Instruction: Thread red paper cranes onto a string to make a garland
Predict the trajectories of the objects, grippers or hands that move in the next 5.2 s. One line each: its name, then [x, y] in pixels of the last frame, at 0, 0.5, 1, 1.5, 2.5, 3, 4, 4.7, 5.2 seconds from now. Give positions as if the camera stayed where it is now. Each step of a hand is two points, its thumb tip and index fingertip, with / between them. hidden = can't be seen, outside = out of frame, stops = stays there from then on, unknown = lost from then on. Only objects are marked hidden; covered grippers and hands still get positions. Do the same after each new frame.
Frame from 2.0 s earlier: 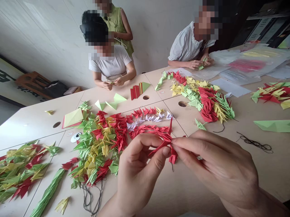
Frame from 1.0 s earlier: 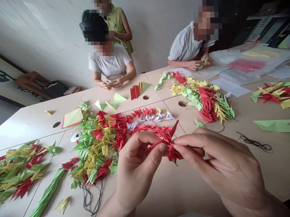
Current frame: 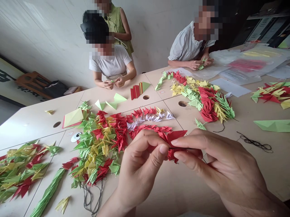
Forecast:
string of red paper cranes: [173, 156] [174, 153] [179, 151] [184, 158] [161, 156] [161, 156] [163, 160] [156, 159] [163, 177]
red paper crane: [169, 138] [167, 139] [159, 153] [146, 149] [141, 172] stops
left hand: [165, 146]/[170, 154] [159, 141]/[165, 152] [175, 155]/[174, 165] [149, 152]/[152, 153] outside outside [146, 157]/[152, 153] [143, 154]/[142, 146] [145, 151]/[146, 150]
right hand: [177, 151]/[173, 148] [179, 144]/[174, 146] [184, 140]/[179, 144] [190, 141]/[188, 145] [191, 202]/[187, 197] [183, 210]/outside [186, 171]/[184, 175] [173, 187]/[162, 174] [161, 175]/[153, 158]

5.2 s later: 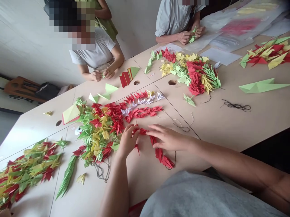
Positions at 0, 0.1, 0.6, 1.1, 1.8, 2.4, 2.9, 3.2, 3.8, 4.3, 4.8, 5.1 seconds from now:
red paper crane: [137, 146] [137, 146] [144, 128] [148, 130] [149, 133] [144, 138] [144, 134] [147, 131] [144, 131] [141, 131] [137, 131] [135, 130]
left hand: [139, 131]/[140, 130] [139, 131]/[140, 130] [146, 127]/[140, 124] [151, 134]/[144, 127] [153, 133]/[149, 128] [153, 135]/[149, 129] [145, 132]/[146, 130] [145, 132]/[148, 130] [143, 131]/[139, 128] [138, 132]/[138, 126] [135, 130]/[134, 127] [131, 129]/[131, 127]
right hand: [154, 146]/[146, 134] [153, 151]/[147, 142] [155, 122]/[157, 124] [150, 127]/[150, 128] [156, 117]/[155, 117] [153, 123]/[151, 123] [153, 130]/[147, 123] [151, 132]/[147, 126] [152, 135]/[151, 129] [152, 143]/[145, 133] [151, 145]/[143, 131] [154, 150]/[143, 134]

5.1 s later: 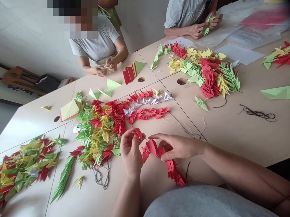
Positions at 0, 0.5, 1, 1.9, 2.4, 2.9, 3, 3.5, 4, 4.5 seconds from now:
string of red paper cranes: [165, 157] [170, 160] [167, 160] [168, 161] [168, 161] [168, 161] [168, 161] [168, 160] [166, 160] [163, 159]
red paper crane: [139, 136] [150, 137] [153, 138] [156, 140] [155, 139] [155, 139] [154, 137] [156, 133] [162, 126] [158, 124]
left hand: [135, 134]/[135, 131] [148, 136]/[148, 131] [153, 137]/[153, 133] [161, 142]/[155, 144] [158, 140]/[153, 141] [153, 138]/[150, 135] [154, 138]/[149, 132] [164, 144]/[156, 128] [161, 145]/[153, 133] [156, 137]/[155, 136]
right hand: [161, 161]/[147, 140] [157, 145]/[160, 154] [156, 143]/[155, 137] [158, 143]/[163, 143] [157, 139]/[163, 141] [157, 138]/[162, 140] [158, 135]/[162, 138] [161, 130]/[165, 136] [165, 124]/[167, 130] [162, 123]/[162, 127]

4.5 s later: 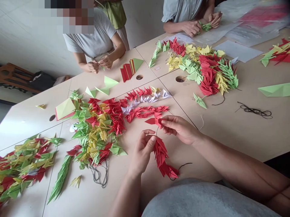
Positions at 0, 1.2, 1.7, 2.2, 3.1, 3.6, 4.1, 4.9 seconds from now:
red paper crane: [156, 122] [152, 126] [155, 124] hidden hidden hidden hidden hidden
left hand: [154, 135]/[154, 134] [153, 135]/[151, 128] [159, 139]/[149, 123] [167, 147]/[153, 124] [156, 137]/[155, 133] [157, 139]/[153, 139] [156, 138]/[150, 140] [158, 137]/[154, 138]
right hand: [161, 121]/[160, 125] [156, 136]/[153, 136] [155, 133]/[157, 137] [160, 120]/[162, 124] [156, 133]/[159, 136] [156, 138]/[160, 139] [155, 138]/[161, 139] [155, 136]/[160, 140]

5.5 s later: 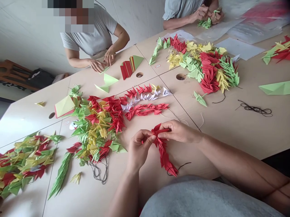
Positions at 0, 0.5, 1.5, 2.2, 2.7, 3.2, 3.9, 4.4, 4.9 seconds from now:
string of red paper cranes: [164, 153] [164, 152] [163, 153] [161, 151] [164, 146] [163, 153] [158, 149] stops
left hand: [156, 135]/[153, 137] [150, 131]/[147, 127] [158, 135]/[146, 121] [151, 130]/[146, 126] [162, 137]/[152, 123] [164, 141]/[156, 125] [153, 132]/[154, 130] [150, 131]/[152, 128] [158, 136]/[152, 137]
right hand: [155, 136]/[160, 139] [158, 127]/[160, 132] [161, 115]/[158, 118] [155, 139]/[154, 138] [159, 127]/[156, 130] [161, 122]/[162, 125] [161, 132]/[161, 134] [159, 130]/[159, 133] [156, 134]/[158, 135]

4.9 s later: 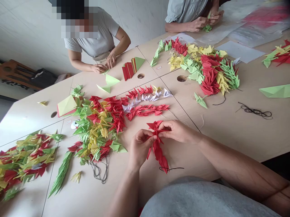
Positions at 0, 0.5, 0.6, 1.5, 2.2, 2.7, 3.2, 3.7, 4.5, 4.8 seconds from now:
left hand: [158, 136]/[153, 137] [157, 136]/[151, 139] [157, 136]/[150, 139] [157, 135]/[151, 138] [158, 136]/[151, 136] [159, 137]/[153, 134] [149, 130]/[149, 130] [160, 140]/[144, 119] [152, 130]/[142, 120] [155, 133]/[147, 121]
right hand: [157, 135]/[159, 135] [156, 134]/[161, 136] [156, 134]/[162, 136] [156, 134]/[161, 136] [155, 134]/[161, 138] [156, 134]/[161, 138] [157, 129]/[161, 134] [159, 125]/[161, 130] [156, 140]/[154, 135] [156, 130]/[156, 133]

